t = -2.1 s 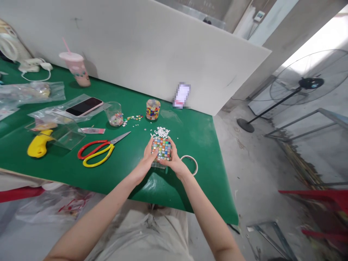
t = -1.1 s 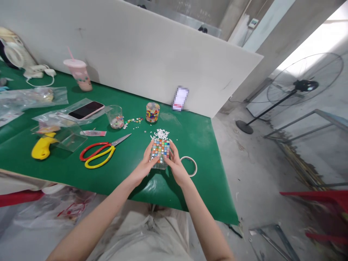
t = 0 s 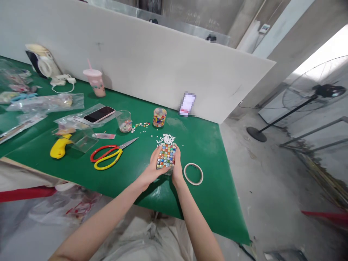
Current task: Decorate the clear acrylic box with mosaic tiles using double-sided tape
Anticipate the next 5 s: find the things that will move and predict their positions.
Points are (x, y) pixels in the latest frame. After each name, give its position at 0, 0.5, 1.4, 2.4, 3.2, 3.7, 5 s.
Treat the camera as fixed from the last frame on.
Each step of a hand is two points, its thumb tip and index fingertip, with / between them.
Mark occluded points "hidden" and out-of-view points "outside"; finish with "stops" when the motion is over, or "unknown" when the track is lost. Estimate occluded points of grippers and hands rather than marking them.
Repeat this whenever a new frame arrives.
white double-sided tape roll: (193, 174) (193, 174) (197, 174) (196, 194) (188, 196) stops
small mosaic tile: hidden hidden hidden (165, 170) (174, 180) (179, 183) (180, 184)
left hand: (169, 167)/(162, 147) (152, 134)/(149, 132) (165, 152)/(159, 158) (168, 172)/(159, 178) (180, 177)/(185, 184) (184, 180)/(185, 186) (186, 183)/(183, 184)
right hand: (176, 150)/(174, 144) (206, 156)/(204, 153) (189, 175)/(192, 185) (191, 206)/(195, 221) (185, 201)/(189, 218) (186, 201)/(191, 219) (185, 198)/(191, 217)

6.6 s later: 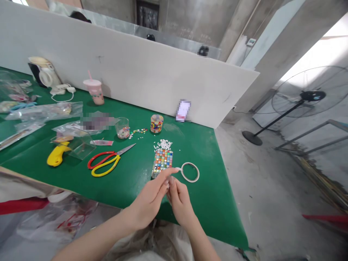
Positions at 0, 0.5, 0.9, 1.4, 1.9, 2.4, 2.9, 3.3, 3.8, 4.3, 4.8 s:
small mosaic tile: (168, 181) (169, 175) (174, 172) (183, 174) (187, 188) stops
left hand: (167, 180)/(178, 172) (167, 173)/(173, 162) (170, 173)/(176, 160) (180, 175)/(173, 174) (175, 198)/(172, 210) (179, 196)/(169, 216) (178, 196)/(172, 214) (177, 196)/(177, 212) (176, 195)/(173, 210) (174, 195)/(172, 211) (174, 195)/(176, 206)
right hand: (169, 180)/(166, 194) (172, 174)/(166, 188) (175, 176)/(166, 189) (184, 175)/(174, 192) (193, 177)/(183, 198) (190, 181)/(180, 203) (191, 182)/(182, 200) (192, 178)/(183, 201) (186, 182)/(182, 198) (188, 185)/(180, 200) (188, 182)/(183, 204)

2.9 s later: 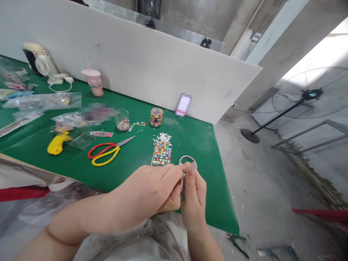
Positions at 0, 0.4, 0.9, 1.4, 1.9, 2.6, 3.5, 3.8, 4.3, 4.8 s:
small mosaic tile: (184, 175) (185, 175) (183, 172) (183, 174) (183, 173) hidden (189, 191) (195, 196) (195, 195) (203, 198)
left hand: (177, 180)/(170, 195) (175, 180)/(175, 194) (174, 179)/(171, 193) (172, 180)/(170, 194) (173, 179)/(174, 190) (170, 178)/(170, 191) (174, 192)/(184, 214) (178, 199)/(189, 218) (181, 199)/(179, 213) (192, 206)/(187, 214)
right hand: (189, 168)/(179, 186) (190, 165)/(181, 186) (184, 169)/(179, 184) (186, 171)/(177, 186) (186, 168)/(181, 189) (181, 168)/(179, 187) (190, 196)/(179, 171) (194, 203)/(184, 176) (193, 204)/(188, 176) (207, 204)/(195, 180)

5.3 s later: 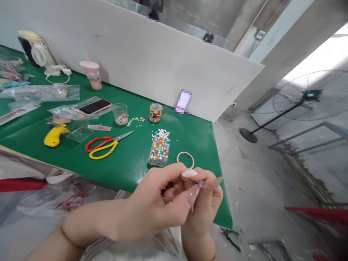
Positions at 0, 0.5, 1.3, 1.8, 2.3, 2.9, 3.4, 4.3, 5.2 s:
small mosaic tile: (201, 184) (200, 180) (200, 178) (196, 176) (195, 175) (194, 172) (146, 142) (134, 146) (137, 148)
left hand: (194, 188)/(181, 195) (193, 183)/(192, 196) (197, 190)/(205, 187) (193, 178)/(193, 196) (196, 173)/(188, 190) (193, 178)/(195, 195) (145, 144)/(149, 148) (133, 146)/(136, 150) (139, 148)/(140, 153)
right hand: (211, 178)/(188, 180) (211, 175)/(185, 180) (207, 173)/(186, 172) (205, 170)/(186, 170) (200, 171)/(187, 169) (206, 160)/(187, 167) (175, 154)/(170, 152) (163, 160)/(160, 156) (160, 167)/(161, 158)

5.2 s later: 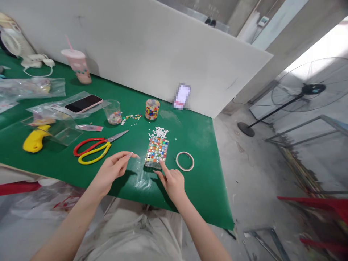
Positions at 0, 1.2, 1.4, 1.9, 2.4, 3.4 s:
small mosaic tile: (132, 153) (124, 154) (126, 153) (164, 140) (163, 143) hidden
left hand: (134, 153)/(136, 157) (124, 154)/(128, 157) (126, 155)/(130, 158) (162, 144)/(168, 143) (163, 144)/(168, 144) (156, 138)/(161, 137)
right hand: (158, 171)/(159, 161) (155, 171)/(158, 152) (160, 171)/(161, 158) (162, 166)/(157, 161) (163, 166)/(157, 160) (152, 159)/(164, 140)

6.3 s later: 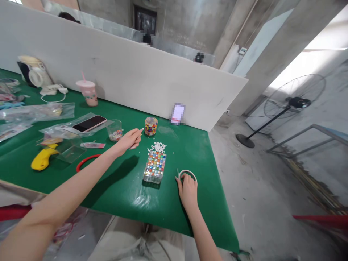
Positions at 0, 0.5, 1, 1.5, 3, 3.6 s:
white double-sided tape roll: (188, 178) (180, 175) (168, 189) (174, 185) (168, 192) (169, 197)
small mosaic tile: (141, 131) (151, 163) (158, 184) (146, 165) (157, 184) (165, 193)
left hand: (144, 131)/(144, 138) (156, 165)/(151, 171) (161, 182)/(160, 193) (143, 164)/(150, 173) (161, 183)/(163, 206) (166, 194)/(166, 206)
right hand: (178, 176)/(180, 181) (179, 181)/(178, 186) (157, 190)/(163, 198) (173, 186)/(177, 201) (164, 199)/(165, 209) (164, 199)/(164, 209)

